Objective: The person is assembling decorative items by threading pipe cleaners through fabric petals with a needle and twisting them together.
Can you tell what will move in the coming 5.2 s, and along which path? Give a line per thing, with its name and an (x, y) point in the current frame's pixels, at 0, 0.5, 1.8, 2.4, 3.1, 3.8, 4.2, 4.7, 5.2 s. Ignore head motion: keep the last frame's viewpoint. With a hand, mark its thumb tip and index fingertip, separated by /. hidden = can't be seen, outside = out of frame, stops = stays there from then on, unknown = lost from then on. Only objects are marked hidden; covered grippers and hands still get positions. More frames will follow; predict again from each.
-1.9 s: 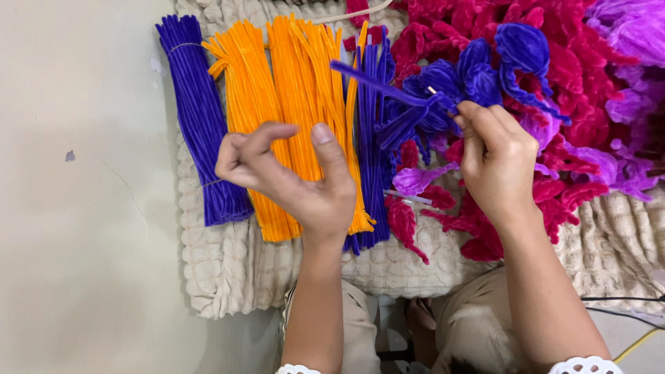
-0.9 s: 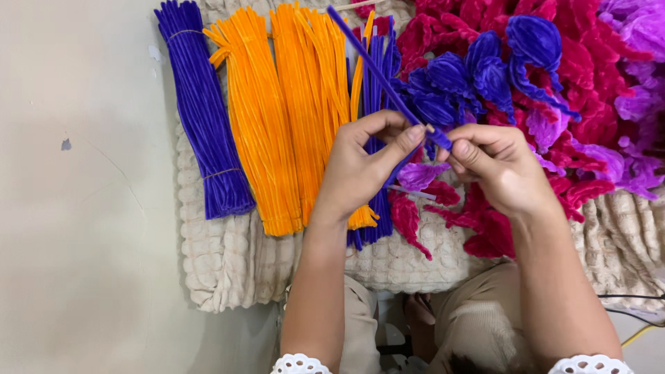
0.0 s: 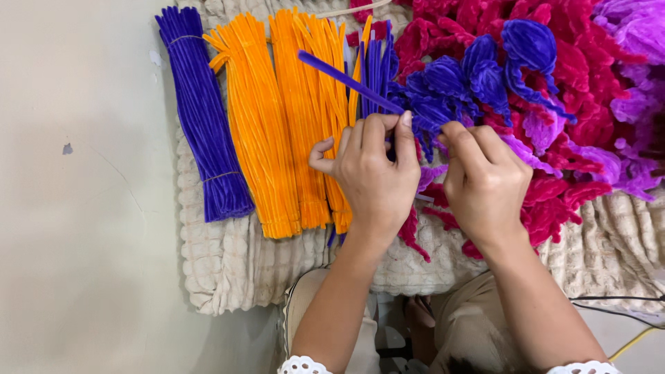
blue pipe cleaner tassel with twisted stem: (419, 127) (424, 139) (368, 119) (375, 111) (372, 157) (385, 201) (382, 169) (376, 168) (389, 175)
thin wooden stick: (428, 127) (431, 128) (417, 158) (441, 126) (497, 125) (433, 118) (409, 212) (420, 218) (419, 204)
left hand: (406, 115)/(397, 131) (417, 111)/(420, 121) (385, 110)/(387, 103) (378, 112)/(386, 103) (391, 154)/(398, 154) (416, 204)/(410, 203) (396, 158)/(389, 165) (395, 167)/(391, 171) (408, 172)/(403, 176)
right hand: (459, 130)/(448, 129) (448, 132)/(440, 134) (416, 168)/(413, 165) (449, 140)/(439, 124) (505, 139)/(512, 134) (450, 129)/(433, 128) (439, 211)/(432, 223) (440, 217)/(421, 217) (445, 202)/(423, 204)

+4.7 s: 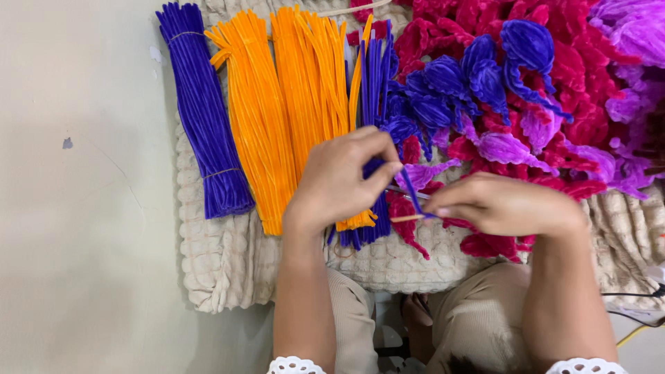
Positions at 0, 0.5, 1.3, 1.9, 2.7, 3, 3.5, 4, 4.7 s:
blue pipe cleaner tassel with twisted stem: (376, 166) (389, 173) (384, 168) (405, 176) (418, 139) (395, 150) (398, 157) (397, 154) (410, 153)
thin wooden stick: (420, 216) (417, 203) (433, 193) (432, 169) (432, 139) (435, 136) (430, 141) (421, 141) (429, 155)
left hand: (396, 165)/(392, 169) (408, 170)/(403, 174) (404, 166)/(401, 170) (415, 170)/(409, 175) (412, 138)/(404, 146) (418, 131)/(416, 134) (417, 134)/(412, 134) (412, 123)/(411, 122) (426, 141)/(425, 128)
right hand: (439, 215)/(421, 215) (444, 201)/(422, 203) (461, 186)/(434, 189) (474, 175)/(431, 174) (445, 142)/(434, 137) (451, 145)/(446, 137) (439, 151)/(440, 153) (426, 149)/(415, 145) (437, 165)/(431, 188)

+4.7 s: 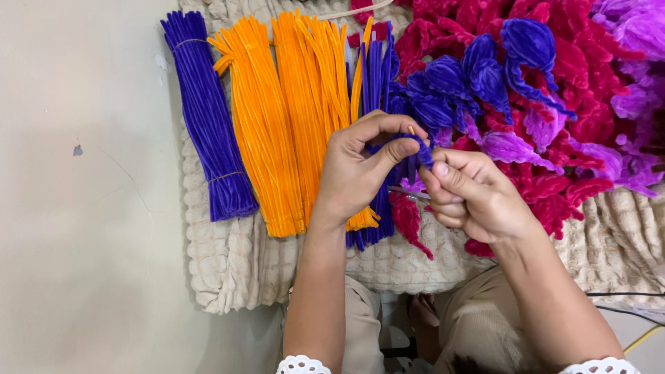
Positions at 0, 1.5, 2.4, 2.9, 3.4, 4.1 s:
blue pipe cleaner tassel with twisted stem: (409, 154) (369, 141) (428, 146) (446, 135) (434, 120) (424, 115)
thin wooden stick: (426, 156) (422, 163) (451, 170) stops
left hand: (425, 141)/(423, 129) (362, 109)/(366, 104) (428, 131)/(423, 106) (443, 129)/(432, 120) (427, 130)/(428, 106) (425, 123)/(417, 102)
right hand: (437, 165)/(431, 188) (427, 177)/(435, 174) (427, 148)/(425, 135) (456, 119)/(451, 117) (453, 131)/(451, 110) (438, 137)/(434, 127)

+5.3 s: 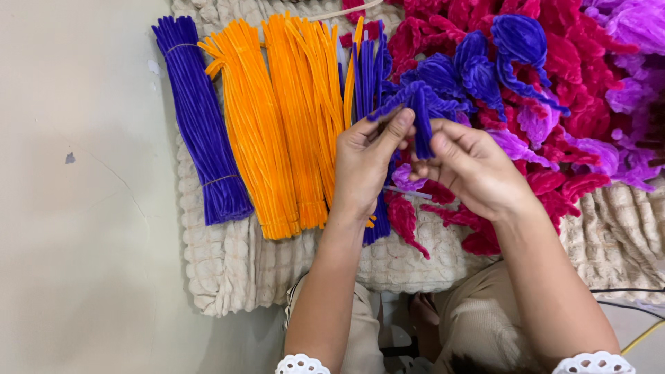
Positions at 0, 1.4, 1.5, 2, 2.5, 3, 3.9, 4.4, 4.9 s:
blue pipe cleaner tassel with twisted stem: (420, 116) (443, 138) (439, 143) (432, 140) (434, 139) (443, 128) (428, 127) (451, 138) (429, 141)
left hand: (412, 113)/(410, 109) (423, 135)/(428, 152) (418, 140)/(421, 143) (426, 157)/(423, 149) (423, 141)/(416, 144) (438, 143)/(438, 166) (437, 145)/(416, 139) (432, 141)/(426, 147) (366, 130)/(374, 114)
right hand: (430, 134)/(411, 133) (465, 109)/(471, 122) (453, 113)/(465, 129) (435, 120)/(440, 130) (446, 113)/(448, 126) (468, 105)/(473, 120) (454, 115)/(439, 113) (460, 118)/(448, 111) (448, 126)/(445, 123)

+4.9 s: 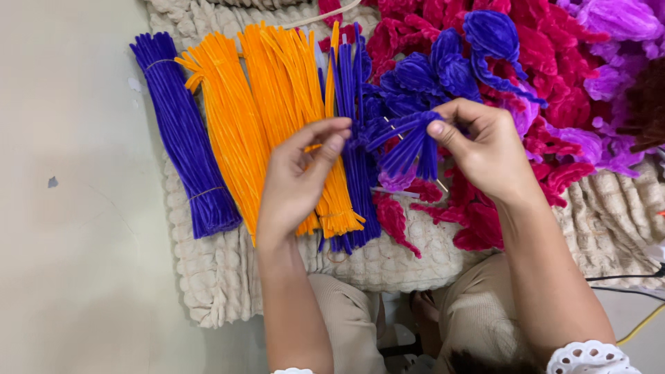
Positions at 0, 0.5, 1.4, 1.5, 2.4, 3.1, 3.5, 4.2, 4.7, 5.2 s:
blue pipe cleaner tassel with twisted stem: (412, 141) (396, 151) (392, 132) (391, 129) (385, 134) (393, 132) (395, 136) (402, 151) (427, 110) (444, 96)
left hand: (343, 136)/(351, 119) (394, 147)/(398, 137) (389, 133)/(391, 122) (387, 131)/(387, 119) (375, 131)/(376, 130) (395, 134)/(398, 133) (400, 141)/(405, 144) (408, 153)/(409, 151) (430, 143)/(429, 152) (447, 152)/(427, 148)
right hand: (429, 125)/(426, 122) (412, 149)/(410, 98) (415, 142)/(406, 122) (402, 159)/(399, 139) (411, 149)/(404, 139) (400, 150)/(404, 148) (406, 149)/(412, 139) (408, 140)/(414, 137) (450, 93)/(449, 109) (471, 88)/(479, 105)

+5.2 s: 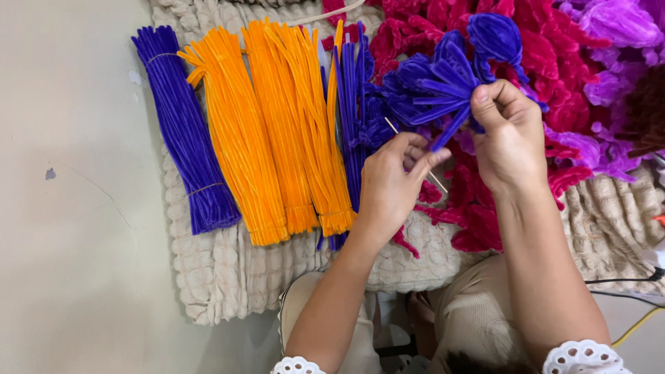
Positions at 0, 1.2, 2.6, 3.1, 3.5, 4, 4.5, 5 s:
blue pipe cleaner tassel with twisted stem: (447, 98) (406, 151) (400, 161) (377, 141) (375, 139) (397, 163) (399, 165) (400, 145)
left hand: (449, 153)/(428, 148) (376, 138)/(376, 152) (384, 148)/(386, 145) (354, 129)/(356, 120) (354, 125)/(355, 119) (384, 148)/(387, 142) (408, 152)/(376, 105) (391, 136)/(386, 128)
right hand: (475, 90)/(481, 107) (420, 138)/(430, 139) (414, 140)/(413, 133) (469, 111)/(470, 121) (457, 146)/(445, 112) (433, 169)/(407, 147) (403, 168)/(407, 159) (412, 145)/(412, 137)

